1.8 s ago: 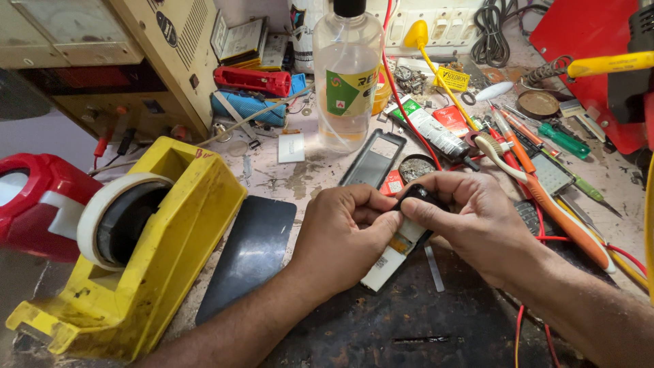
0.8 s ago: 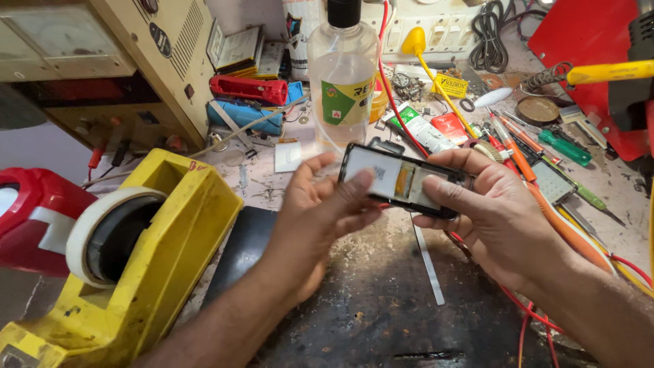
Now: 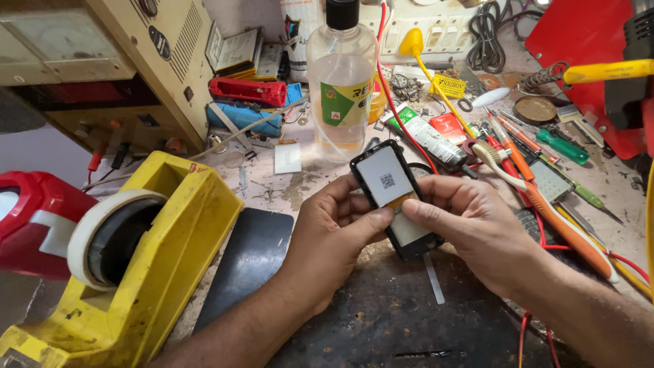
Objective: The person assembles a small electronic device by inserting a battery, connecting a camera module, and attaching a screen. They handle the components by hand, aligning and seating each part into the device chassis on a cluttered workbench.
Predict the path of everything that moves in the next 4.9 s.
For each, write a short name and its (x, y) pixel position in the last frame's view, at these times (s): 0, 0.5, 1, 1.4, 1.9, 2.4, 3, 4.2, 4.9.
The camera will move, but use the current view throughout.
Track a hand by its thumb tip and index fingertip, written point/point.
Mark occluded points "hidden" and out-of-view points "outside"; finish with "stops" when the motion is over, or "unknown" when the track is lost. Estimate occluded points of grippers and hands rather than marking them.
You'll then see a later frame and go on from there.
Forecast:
small phone chassis with display: (396, 200) (396, 204) (387, 202) (387, 205) (387, 204) (380, 189) (384, 192) (401, 217) (403, 220)
left hand: (387, 213)/(388, 183) (387, 217)/(393, 188) (395, 213)/(384, 182) (390, 215)/(384, 192) (390, 213)/(389, 189) (385, 196)/(380, 171) (387, 216)/(385, 179) (402, 227)/(413, 200) (409, 243)/(410, 201)
right hand: (411, 204)/(395, 198) (412, 210)/(399, 206) (414, 209)/(397, 199) (406, 209)/(394, 204) (406, 206)/(390, 203) (412, 206)/(393, 193) (409, 209)/(399, 203) (427, 185)/(407, 159) (442, 179)/(431, 145)

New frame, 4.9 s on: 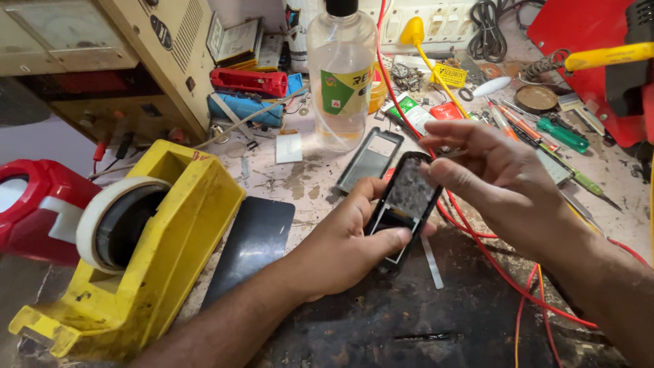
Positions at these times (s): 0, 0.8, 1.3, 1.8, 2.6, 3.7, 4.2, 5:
small phone chassis with display: (404, 210) (391, 229) (405, 233) (418, 248) (391, 228) (399, 226) (395, 225) (399, 213)
pale pink wiping cloth: hidden hidden hidden hidden hidden (520, 228) (443, 200) (462, 191)
left hand: (409, 232)/(410, 191) (399, 235)/(389, 178) (420, 247)/(427, 201) (424, 264)/(438, 226) (402, 241)/(412, 197) (410, 237)/(410, 192) (398, 236)/(409, 182) (400, 229)/(411, 192)
right hand: (443, 169)/(432, 135) (439, 157)/(440, 171) (424, 132)/(434, 99) (415, 115)/(455, 68) outside (526, 170)/(527, 147) (440, 201)/(431, 171) (478, 181)/(477, 150)

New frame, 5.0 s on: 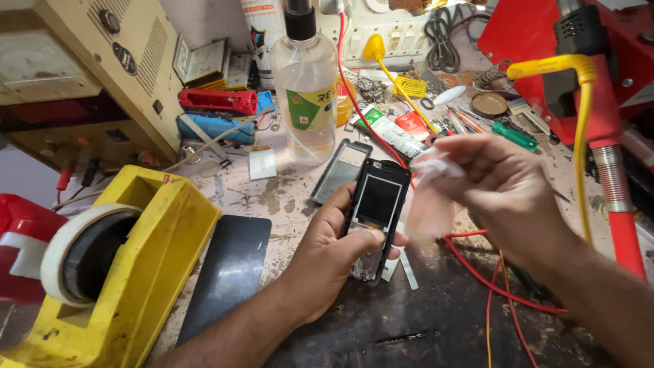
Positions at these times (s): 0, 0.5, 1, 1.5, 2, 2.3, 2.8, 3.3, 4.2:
small phone chassis with display: (375, 220) (378, 228) (376, 229) (380, 231) (381, 229) (378, 233) (378, 233) (375, 228) (358, 204)
pale pink wiping cloth: (431, 194) (393, 220) (406, 211) (410, 212) (405, 208) (385, 212) (382, 214) (391, 220) (422, 206)
left hand: (377, 235)/(384, 198) (385, 241)/(395, 204) (384, 243)/(398, 206) (385, 244)/(398, 211) (387, 242)/(402, 208) (385, 244)/(402, 205) (383, 247)/(405, 205) (383, 241)/(397, 207) (363, 223)/(362, 170)
right hand: (445, 184)/(441, 155) (407, 243)/(391, 225) (409, 221)/(402, 207) (410, 211)/(397, 198) (404, 212)/(393, 196) (394, 223)/(382, 211) (390, 233)/(380, 218) (397, 232)/(389, 223) (430, 187)/(414, 174)

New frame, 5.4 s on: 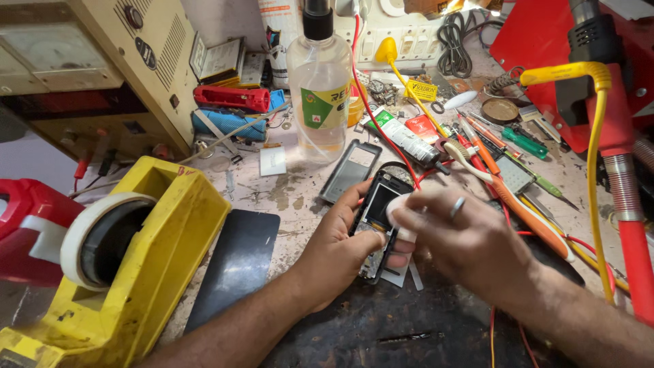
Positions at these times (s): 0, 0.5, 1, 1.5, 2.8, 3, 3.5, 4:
pale pink wiping cloth: (407, 210) (403, 205) (393, 197) (409, 198) (398, 186) (394, 202) (399, 203) (399, 188)
left hand: (380, 238)/(390, 188) (383, 241)/(393, 188) (379, 245)/(393, 190) (380, 237)/(394, 191) (381, 242)/(399, 199) (380, 239)/(397, 189) (378, 229)/(390, 183) (375, 238)/(390, 190)
right hand: (417, 243)/(397, 211) (412, 236)/(396, 211) (409, 242)/(383, 210) (421, 245)/(392, 211) (410, 227)/(386, 193) (407, 246)/(386, 215) (408, 242)/(385, 218) (412, 227)/(389, 196)

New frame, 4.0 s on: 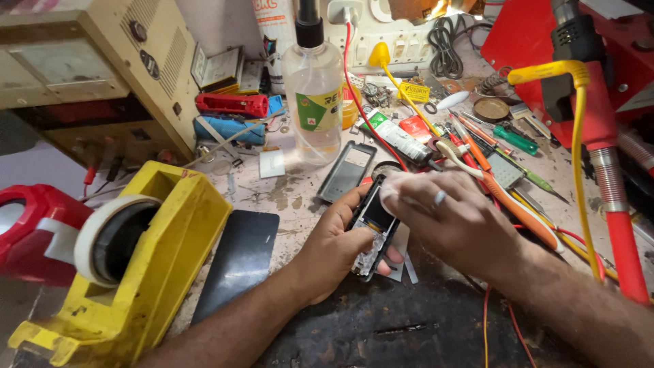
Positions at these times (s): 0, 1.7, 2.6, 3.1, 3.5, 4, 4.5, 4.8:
small phone chassis with display: (374, 227) (340, 188) (352, 199) (348, 192) (357, 187) (369, 196) (347, 189) (343, 191)
black phone front cover with keypad: (504, 171) (504, 171) (504, 171) (503, 156) (452, 92) (399, 156) (415, 171) (410, 181)
left hand: (373, 236)/(388, 190) (345, 204)/(333, 149) (355, 215)/(357, 166) (354, 214)/(354, 165) (340, 176)/(357, 149) (366, 194)/(350, 147) (330, 178)/(331, 153) (324, 180)/(329, 156)
right hand: (409, 225)/(385, 195) (567, 158)/(567, 132) (520, 146)/(513, 133) (493, 155)/(508, 131) (452, 158)/(452, 113) (422, 186)/(421, 153) (452, 196)/(430, 171) (439, 205)/(409, 162)

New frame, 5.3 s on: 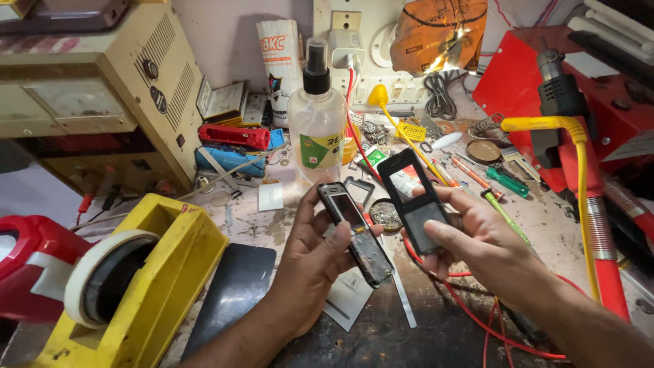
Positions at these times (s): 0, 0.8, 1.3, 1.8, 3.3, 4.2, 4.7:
small phone chassis with display: (355, 233) (366, 232) (369, 241) (375, 242) (394, 257) (395, 251) (377, 234)
black phone front cover with keypad: (416, 202) (373, 232) (372, 241) (377, 241) (395, 252) (397, 247) (379, 219)
left hand: (345, 225)/(334, 184) (370, 241)/(343, 183) (379, 253)/(351, 185) (383, 257)/(360, 195) (399, 277)/(396, 240) (384, 267)/(388, 240) (349, 224)/(358, 210)
right hand: (428, 228)/(410, 201) (400, 279)/(386, 222) (386, 301)/(374, 223) (373, 308)/(382, 222) (421, 257)/(412, 228) (414, 259)/(405, 235) (418, 267)/(417, 214)

